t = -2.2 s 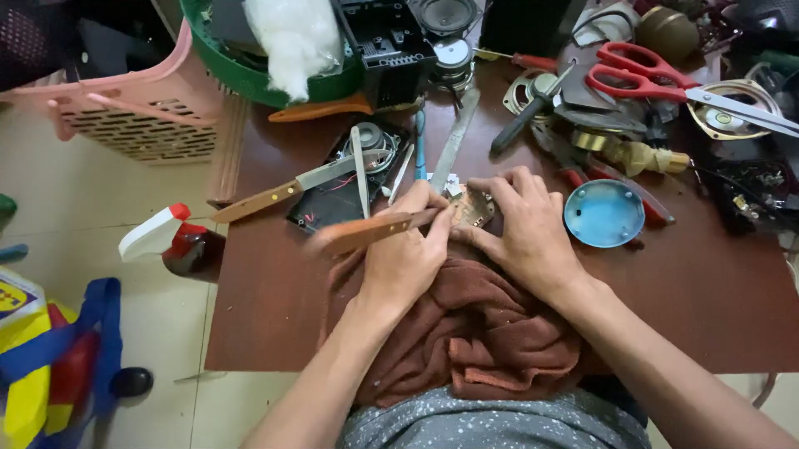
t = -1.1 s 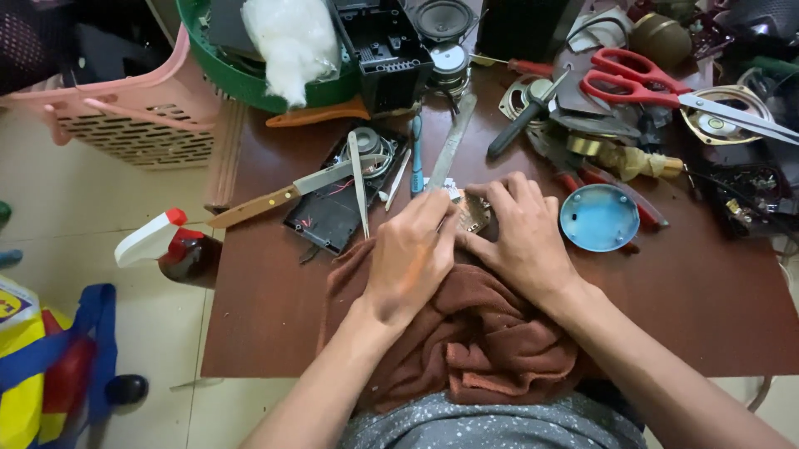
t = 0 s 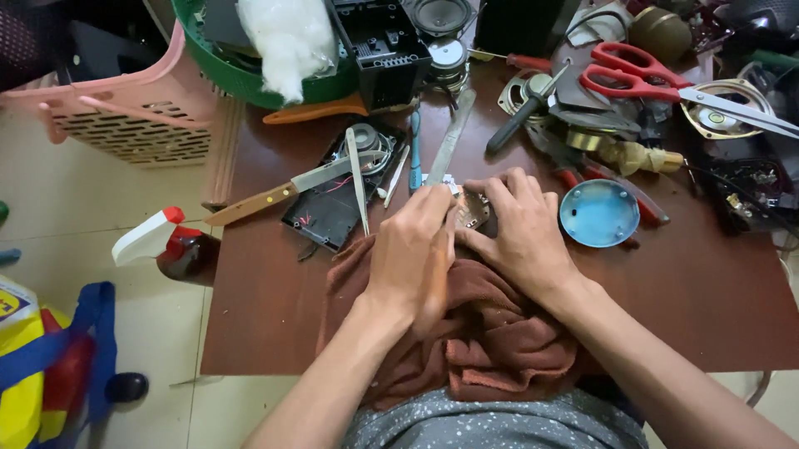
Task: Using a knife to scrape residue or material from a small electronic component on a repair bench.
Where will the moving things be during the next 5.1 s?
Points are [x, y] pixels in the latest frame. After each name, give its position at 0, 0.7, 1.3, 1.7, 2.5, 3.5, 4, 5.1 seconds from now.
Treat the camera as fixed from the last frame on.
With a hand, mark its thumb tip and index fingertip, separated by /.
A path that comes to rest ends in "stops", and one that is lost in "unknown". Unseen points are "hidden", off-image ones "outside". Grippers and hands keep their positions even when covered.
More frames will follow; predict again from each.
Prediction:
wooden-handled knife: [438, 264] [437, 266] [456, 275] [454, 274] [449, 268] [439, 265] [455, 267] [395, 247]
left hand: [458, 208]/[454, 213] [457, 211]/[457, 216] [451, 222]/[456, 221] [452, 218]/[459, 219] [481, 224]/[454, 213] [459, 211]/[456, 214] stops

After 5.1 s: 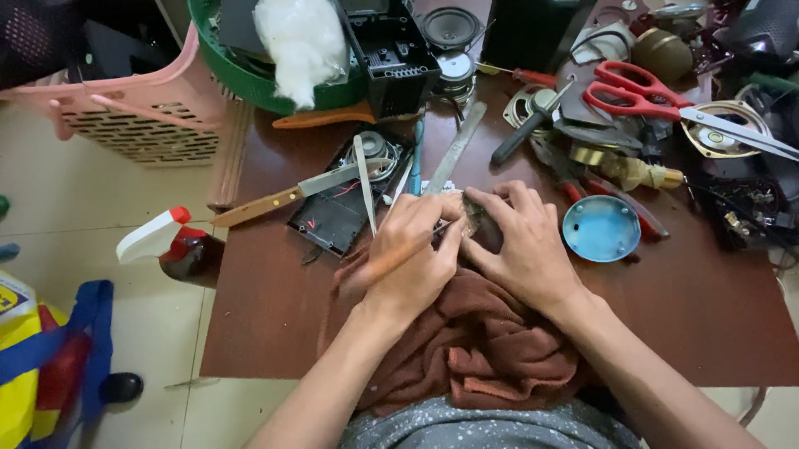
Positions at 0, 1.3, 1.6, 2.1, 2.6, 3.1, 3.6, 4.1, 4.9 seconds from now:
wooden-handled knife: [402, 253] [445, 275] [433, 264] [409, 248] [386, 157] [389, 156] [381, 167] stops
left hand: [466, 223]/[462, 222] [481, 223]/[475, 228] [475, 219]/[471, 224] [475, 221]/[466, 217] [464, 207]/[458, 206] [459, 207]/[453, 205] [461, 209]/[454, 205] stops

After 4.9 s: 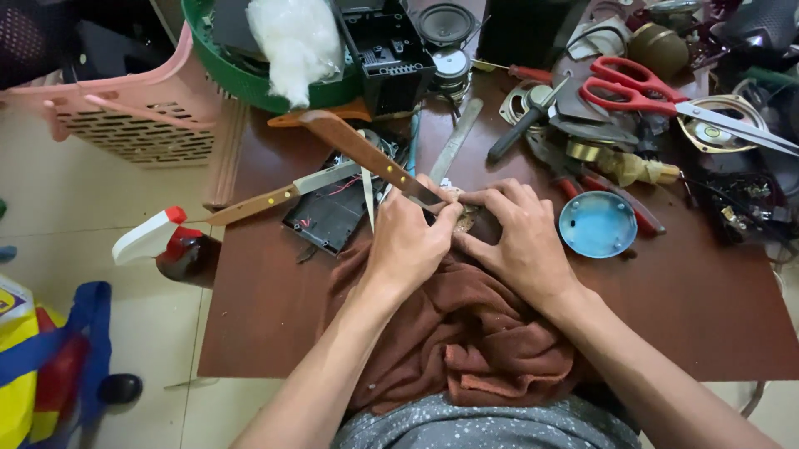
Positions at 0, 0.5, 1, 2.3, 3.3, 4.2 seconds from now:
wooden-handled knife: [378, 163] [379, 179] [376, 175] [378, 161] [383, 164] [374, 171]

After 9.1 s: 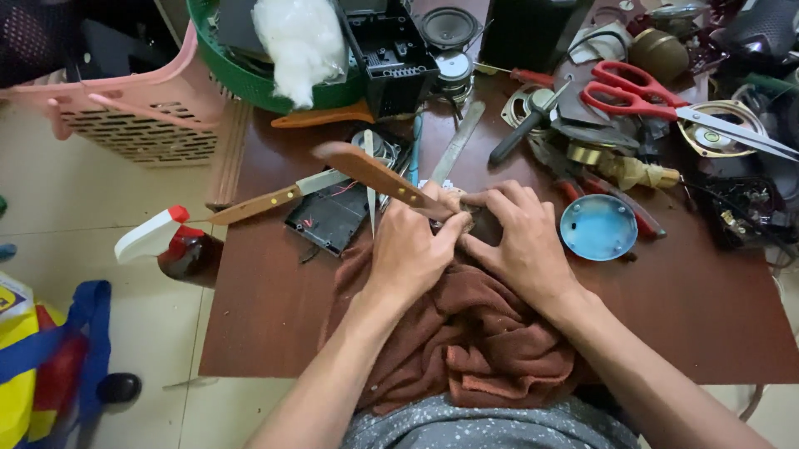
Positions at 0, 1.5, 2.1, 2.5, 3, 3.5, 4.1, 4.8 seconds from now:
wooden-handled knife: [386, 181] [382, 176] [383, 174] [387, 163] [383, 167] [361, 190] [373, 199] [425, 289]
left hand: [468, 221]/[455, 216] [473, 217]/[458, 217] [474, 218]/[458, 215] [474, 220]/[457, 213] [470, 220]/[455, 215] [456, 200]/[441, 203] [454, 212]/[443, 211] [464, 224]/[455, 233]
right hand: [463, 240]/[461, 201] [460, 237]/[461, 199] [462, 238]/[463, 199] [461, 238]/[464, 200] [462, 240]/[461, 200] [449, 246]/[472, 178] [451, 241]/[465, 191] [459, 239]/[465, 190]

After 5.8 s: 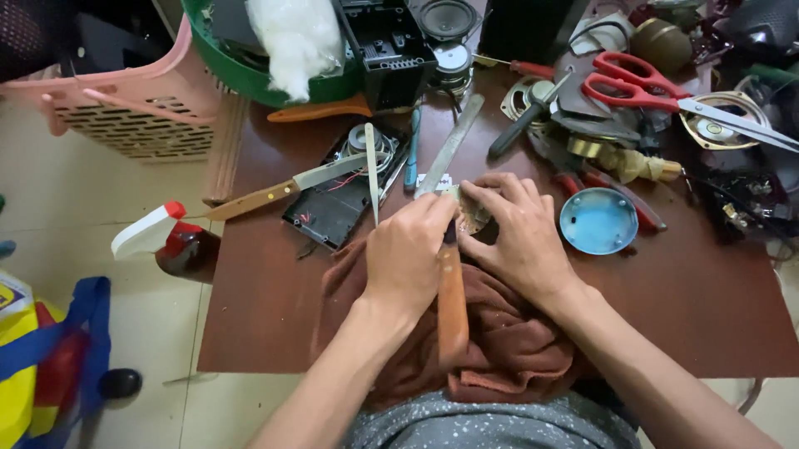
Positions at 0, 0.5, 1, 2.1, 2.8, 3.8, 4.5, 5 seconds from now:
wooden-handled knife: [451, 274] [415, 257] [355, 209] [374, 235] [348, 216] [371, 250] [369, 217] [394, 261]
small round circuit board: [469, 212] [467, 213] [461, 206] [466, 206] [460, 202] stops
left hand: [460, 219]/[452, 219] [455, 213]/[450, 217] [459, 219]/[454, 216] [446, 212]/[444, 213] [435, 206]/[433, 199] [440, 212]/[442, 215] [441, 209]/[437, 209] [447, 214]/[447, 215]
right hand: [459, 235]/[462, 183] [456, 240]/[463, 189] [464, 219]/[468, 218] [448, 226]/[467, 180] [451, 229]/[465, 188] [471, 227]/[456, 189] stops

